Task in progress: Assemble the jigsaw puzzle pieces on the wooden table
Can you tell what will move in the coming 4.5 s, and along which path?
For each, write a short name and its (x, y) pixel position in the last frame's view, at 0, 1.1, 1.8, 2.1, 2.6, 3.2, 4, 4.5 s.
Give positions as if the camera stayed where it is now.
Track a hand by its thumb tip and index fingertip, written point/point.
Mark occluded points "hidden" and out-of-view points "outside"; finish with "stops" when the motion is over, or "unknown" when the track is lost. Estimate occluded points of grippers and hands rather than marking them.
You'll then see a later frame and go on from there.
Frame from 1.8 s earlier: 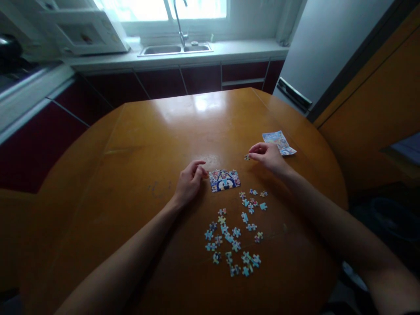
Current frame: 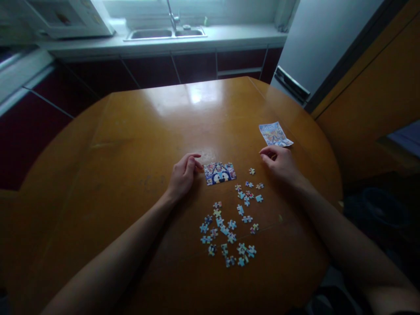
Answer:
yellow-green jigsaw piece: (217, 213) (217, 213) (223, 200) (226, 195) (230, 186) (228, 199) stops
right hand: (262, 155)/(259, 156) (264, 154)/(262, 153) (217, 215)/(214, 218) (217, 215)/(216, 218) (232, 188)/(229, 186) (236, 199)/(236, 199) (231, 199)/(231, 200) (230, 200)/(231, 200)

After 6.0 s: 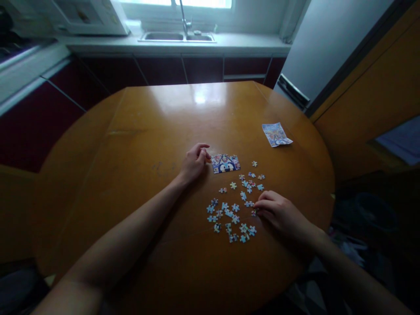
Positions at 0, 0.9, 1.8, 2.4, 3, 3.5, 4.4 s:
pink and blue jigsaw piece: (219, 214) (219, 214) (218, 214) (231, 176) (237, 170) (229, 154) (228, 155)
left hand: (205, 151)/(210, 148) (205, 151)/(210, 149) (205, 151)/(211, 149) (205, 151)/(210, 148) (205, 151)/(208, 146) (217, 163)/(222, 159) (217, 165)/(223, 159)
right hand: (260, 210)/(254, 212) (260, 206)/(256, 210) (224, 212)/(220, 215) (230, 181)/(228, 179) (235, 169)/(237, 168) (230, 152)/(228, 153) (236, 150)/(230, 151)

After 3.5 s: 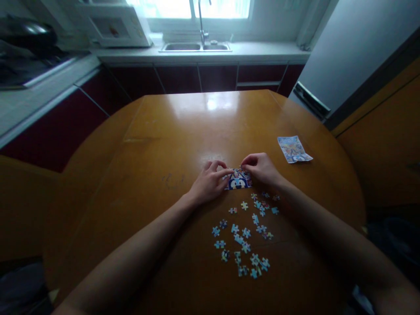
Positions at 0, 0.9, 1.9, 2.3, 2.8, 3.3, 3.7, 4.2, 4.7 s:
left hand: (229, 178)/(235, 174) (229, 181)/(235, 173) (221, 171)/(226, 169) (222, 172)/(228, 170) (223, 173)/(230, 171) (226, 179)/(234, 172) (227, 180)/(235, 173) (226, 179)/(233, 170) (226, 177)/(231, 168)
right hand: (243, 167)/(241, 167) (250, 164)/(244, 166) (255, 157)/(249, 159) (258, 156)/(255, 156) (257, 154)/(254, 153) (255, 155)/(252, 155) (253, 157)/(249, 158) (251, 159)/(245, 161) (250, 162)/(241, 165)

